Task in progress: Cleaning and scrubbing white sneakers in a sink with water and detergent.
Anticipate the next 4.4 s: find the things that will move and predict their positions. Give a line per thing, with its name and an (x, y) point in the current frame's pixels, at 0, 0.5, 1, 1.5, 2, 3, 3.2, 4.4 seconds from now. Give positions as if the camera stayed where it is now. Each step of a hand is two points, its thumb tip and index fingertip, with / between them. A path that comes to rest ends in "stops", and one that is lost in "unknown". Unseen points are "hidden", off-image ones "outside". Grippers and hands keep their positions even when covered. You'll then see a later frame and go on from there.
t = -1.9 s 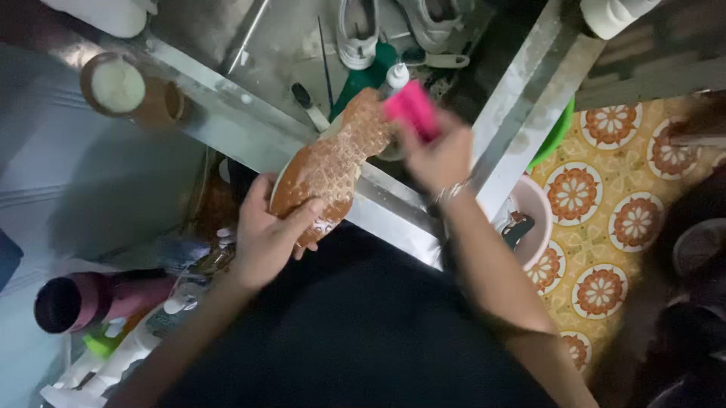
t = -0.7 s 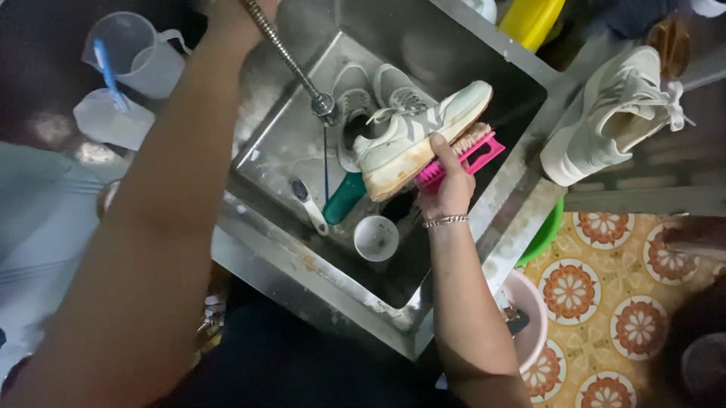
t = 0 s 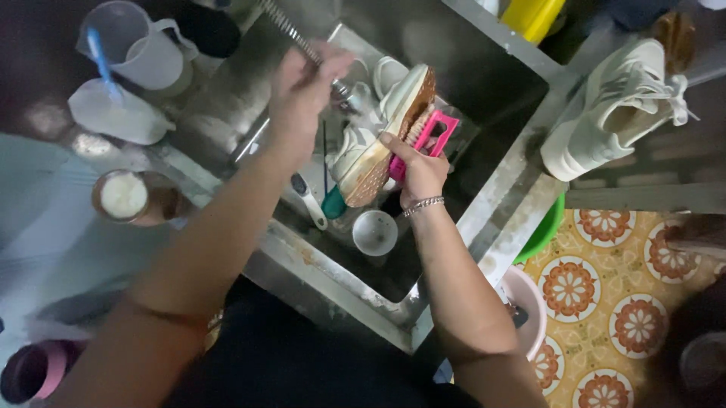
white sneaker with brown sole: (383, 136) (385, 129) (405, 110) (416, 112) (405, 110) (396, 133) (399, 151) (405, 197)
pink scrub brush: (425, 142) (425, 137) (445, 128) (462, 125) (463, 117) (453, 147) (468, 171) (473, 177)
flexible chrome faucet sprayer: (343, 93) (349, 104) (337, 121) (318, 114) (341, 93) stops
left hand: (319, 62)/(329, 47) (319, 68)/(332, 57) (309, 88)/(322, 83) (299, 105)/(311, 93) (284, 74)/(281, 58) (384, 233)/(349, 152) (373, 239)/(344, 171) (380, 282)/(355, 229)
right hand: (387, 139)/(402, 126) (395, 136)/(406, 125) (406, 118)/(425, 104) (434, 109)/(441, 110) (432, 102)/(434, 99) (410, 152)/(429, 138) (419, 179)/(444, 145) (445, 184)/(453, 164)

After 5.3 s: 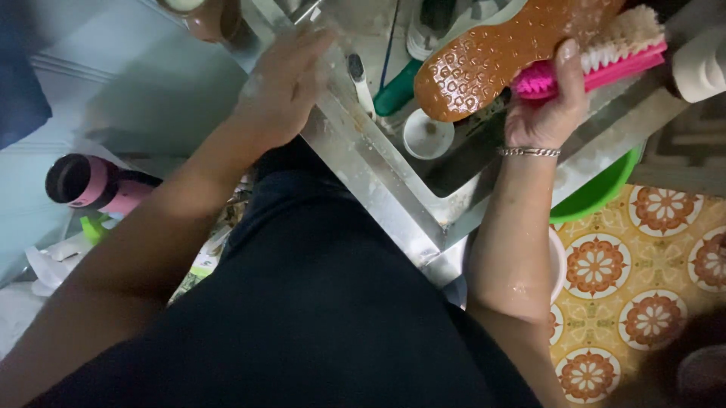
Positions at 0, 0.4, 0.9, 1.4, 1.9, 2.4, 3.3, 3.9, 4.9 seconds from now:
white sneaker with brown sole: (516, 48) (517, 46) (518, 53) (537, 26) (542, 13) (546, 2) outside (543, 5) (474, 48)
pink scrub brush: (592, 59) (598, 57) (600, 62) (602, 66) (611, 51) (615, 39) (618, 31) (619, 35) (550, 65)
left hand: (313, 67)/(326, 39) (340, 172)/(355, 136) (366, 143)/(387, 103) (399, 75)/(375, 63) outside outside outside outside (443, 135)/(415, 57)
right hand: (568, 48)/(567, 45) (575, 45)/(572, 37) (580, 47)/(570, 49) (579, 50)/(575, 50) (586, 32)/(598, 28) (590, 18)/(622, 14) (589, 13)/(621, 3) (589, 17)/(623, 7) (519, 63)/(528, 46)

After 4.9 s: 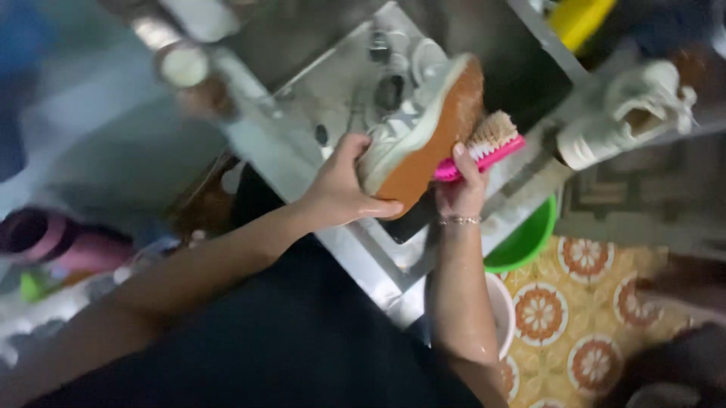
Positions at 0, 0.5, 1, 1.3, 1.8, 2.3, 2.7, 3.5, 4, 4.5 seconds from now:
white sneaker with brown sole: (422, 136) (360, 174) (366, 173) (367, 172) (363, 166) (376, 175) (372, 174) (377, 171) stops
pink scrub brush: (482, 150) (355, 99) (223, 99) (232, 75) (444, 179) (392, 238) (393, 231) (380, 251) (382, 242) (393, 224)
left hand: (400, 207)/(375, 142) (366, 214)/(345, 152) (373, 217)/(346, 153) (371, 220)/(345, 166) (365, 215)/(345, 158) (374, 237)/(381, 184) (369, 235)/(373, 179) (366, 229)/(376, 184) (364, 227)/(381, 188) (362, 234)/(379, 181)
right hand: (458, 148)/(465, 133) (341, 132)/(359, 90) (241, 121)/(222, 72) (228, 102)/(237, 67) (430, 190)/(448, 159) (377, 247)/(399, 228) (369, 248)/(388, 226) (364, 263)/(382, 239) (371, 247)/(390, 233) (377, 233)/(396, 220)

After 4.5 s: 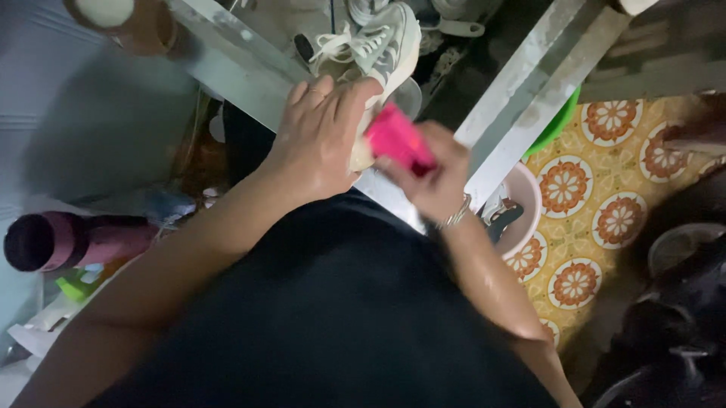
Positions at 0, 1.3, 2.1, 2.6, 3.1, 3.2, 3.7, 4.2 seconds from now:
white sneaker with brown sole: (372, 74) (379, 79) (380, 80) (361, 149) (364, 151) (367, 143) (364, 154) (361, 152)
pink scrub brush: (399, 139) (396, 156) (387, 158) (405, 151) (424, 149) (400, 175) (427, 154) (450, 123)
left hand: (364, 158)/(375, 84) (374, 164)/(376, 91) (363, 168)/(372, 95) (345, 228)/(350, 147) (343, 232)/(349, 159) (346, 227)/(352, 160) (335, 231)/(347, 161) (323, 237)/(335, 158)
right hand: (382, 154)/(402, 134) (373, 181)/(389, 145) (373, 163)/(389, 144) (389, 166)/(407, 142) (405, 169)/(420, 148) (384, 190)/(398, 157) (413, 155)/(436, 147) (430, 139)/(447, 130)

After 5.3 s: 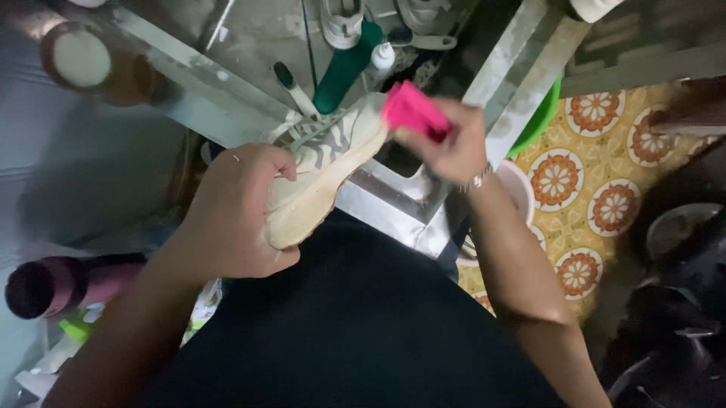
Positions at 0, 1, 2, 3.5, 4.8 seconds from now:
white sneaker with brown sole: (327, 164) (327, 161) (336, 95) (336, 102) (345, 88)
pink scrub brush: (415, 112) (406, 127) (370, 179) (372, 147) (414, 172)
left hand: (295, 241)/(293, 172) (305, 239)/(300, 174) (360, 164)/(323, 121) (341, 184)/(321, 123) (383, 166)/(407, 112)
right hand: (395, 144)/(401, 125) (388, 145)/(400, 127) (353, 211)/(361, 182) (361, 164)/(371, 144) (404, 174)/(422, 165)

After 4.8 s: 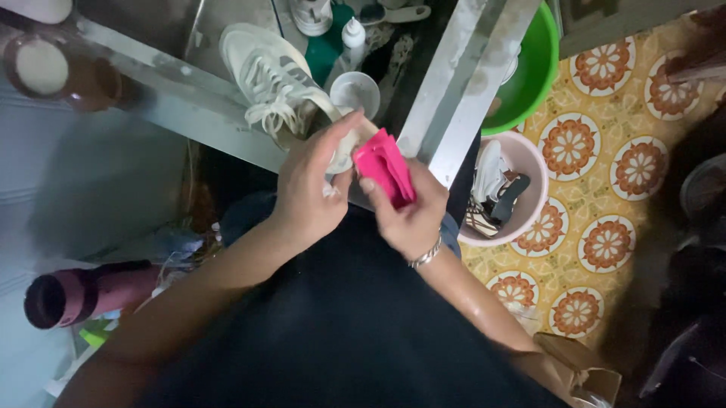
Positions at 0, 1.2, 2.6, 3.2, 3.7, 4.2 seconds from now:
white sneaker with brown sole: (293, 96) (322, 109) (307, 114) (318, 110) (305, 112) (331, 118)
pink scrub brush: (385, 169) hidden (399, 115) (424, 87) (416, 85) (424, 95)
left hand: (349, 168)/(357, 111) (329, 147)/(235, 76) (363, 128)/(356, 100) (364, 122)/(355, 99) (351, 135)/(345, 122) (357, 109)/(356, 88)
right hand: (374, 173)/(393, 161) (355, 106)/(355, 88) (386, 131)/(412, 96) (393, 113)/(415, 98) (390, 115)/(404, 94) (398, 114)/(419, 97)

